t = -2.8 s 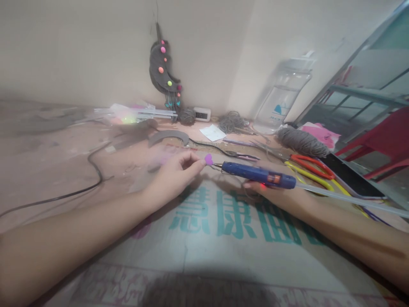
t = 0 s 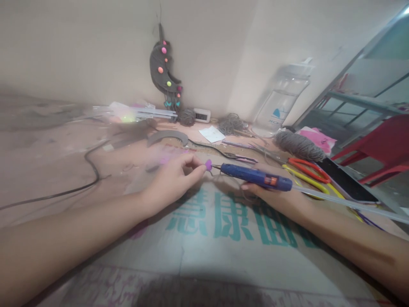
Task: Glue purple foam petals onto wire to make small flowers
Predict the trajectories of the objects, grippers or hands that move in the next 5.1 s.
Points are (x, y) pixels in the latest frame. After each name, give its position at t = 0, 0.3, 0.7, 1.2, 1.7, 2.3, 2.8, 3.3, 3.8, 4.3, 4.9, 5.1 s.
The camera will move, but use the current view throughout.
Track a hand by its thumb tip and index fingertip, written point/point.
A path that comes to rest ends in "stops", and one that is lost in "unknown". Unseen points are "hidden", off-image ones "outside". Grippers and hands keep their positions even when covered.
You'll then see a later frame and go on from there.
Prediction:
blue hot glue gun: hidden (256, 177) (256, 178) (279, 152) (236, 121) (229, 126) stops
small purple foam heart: (208, 165) (208, 163) (207, 162) (207, 162) (209, 165) (208, 164) (208, 162) (211, 166) (211, 167) (213, 173) (214, 174) (211, 168)
grey yarn strand: (236, 182) (235, 182) (234, 181) (231, 180) (237, 181) (236, 181) (217, 176) (221, 173) (219, 175) (220, 177) (221, 178) (222, 172)
left hand: (208, 166)/(201, 175) (206, 165)/(201, 173) (204, 164)/(198, 173) (206, 164)/(201, 172) (207, 166)/(201, 174) (207, 165)/(202, 174) (206, 163)/(200, 172) (208, 168)/(203, 176) (207, 169)/(205, 176) (210, 175)/(206, 182) (211, 175)/(206, 182) (208, 170)/(202, 178)

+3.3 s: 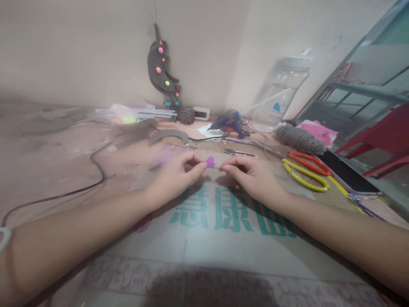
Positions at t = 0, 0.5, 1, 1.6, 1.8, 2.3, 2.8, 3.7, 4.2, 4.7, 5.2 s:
small purple foam heart: (210, 162) (210, 163) (213, 169) (214, 170) (211, 164) (210, 164) (214, 171) stops
left hand: (207, 164)/(203, 173) (207, 165)/(205, 172) (210, 171)/(206, 178) (210, 171)/(206, 178) (208, 166)/(203, 175) (207, 166)/(204, 173) (209, 173)/(205, 178) (213, 175)/(210, 182) (211, 171)/(208, 178) (212, 174)/(209, 180) (213, 174)/(208, 181)
right hand: (223, 167)/(222, 174) (220, 171)/(220, 181) (222, 168)/(221, 176) (222, 168)/(222, 175) (220, 172)/(219, 169) (219, 175)/(219, 182) (220, 171)/(222, 177) (222, 169)/(222, 164) (224, 179)/(219, 160) (225, 172)/(223, 170) (225, 174)/(224, 173)

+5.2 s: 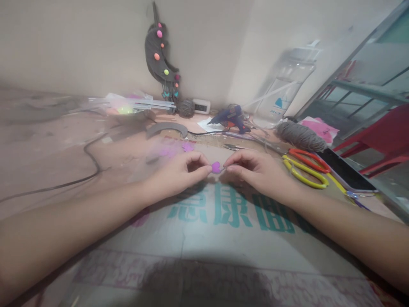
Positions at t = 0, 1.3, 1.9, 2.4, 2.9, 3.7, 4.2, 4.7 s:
grey yarn strand: (223, 170) (223, 172) (223, 177) (224, 172) (225, 167) (216, 160) (213, 163) (216, 166)
left hand: (213, 169)/(208, 175) (213, 171)/(209, 175) (215, 175)/(210, 182) (216, 171)/(213, 179) (215, 175)/(212, 181) (214, 171)/(209, 175) (213, 174)/(208, 181) (217, 179)/(210, 177)
right hand: (226, 168)/(224, 168) (227, 169)/(224, 175) (221, 173)/(223, 181) (220, 171)/(224, 178) (234, 150)/(223, 154) (220, 170)/(218, 172) (217, 172)/(215, 169) (219, 169)/(219, 173)

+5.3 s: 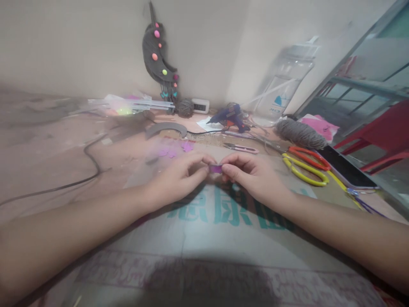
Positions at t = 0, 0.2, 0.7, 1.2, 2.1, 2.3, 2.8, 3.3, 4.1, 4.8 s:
grey yarn strand: (216, 165) (216, 165) (216, 173) (217, 173) (217, 168) (217, 167) (228, 172) (224, 171) stops
left hand: (209, 170)/(214, 169) (213, 176)/(217, 162) (212, 166)/(206, 172) (214, 170)/(211, 180) (215, 176)/(209, 186) (214, 174)/(209, 184) (215, 172)/(210, 181) (215, 168)/(210, 177) stops
right hand: (221, 167)/(221, 171) (219, 167)/(220, 172) (221, 164)/(222, 170) (222, 161)/(220, 172) (218, 167)/(218, 174) (223, 159)/(218, 173) (232, 151)/(235, 156) (226, 160)/(231, 163) (233, 163)/(231, 165) (227, 153)/(225, 166)

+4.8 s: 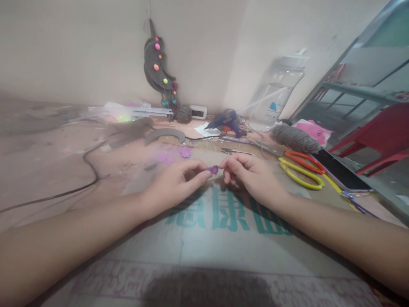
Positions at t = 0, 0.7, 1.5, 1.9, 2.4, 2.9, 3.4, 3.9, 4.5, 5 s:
grey yarn strand: (220, 177) (216, 177) (214, 176) (216, 174) (213, 173) (213, 173) (217, 177) (217, 174) (234, 175) (222, 174)
left hand: (212, 173)/(209, 181) (211, 173)/(208, 182) (210, 168)/(209, 174) (213, 173)/(205, 170) (208, 170)/(202, 175) (207, 172)/(201, 177) (212, 175)/(209, 164) (209, 172)/(205, 177) (209, 172)/(206, 175) (208, 170)/(204, 178)
right hand: (224, 158)/(222, 171) (217, 171)/(214, 172) (217, 170)/(219, 175) (218, 168)/(221, 174) (217, 173)/(212, 171) (217, 170)/(213, 169) (214, 172)/(213, 176) (223, 159)/(221, 167) (236, 154)/(227, 146) (231, 161)/(225, 147)

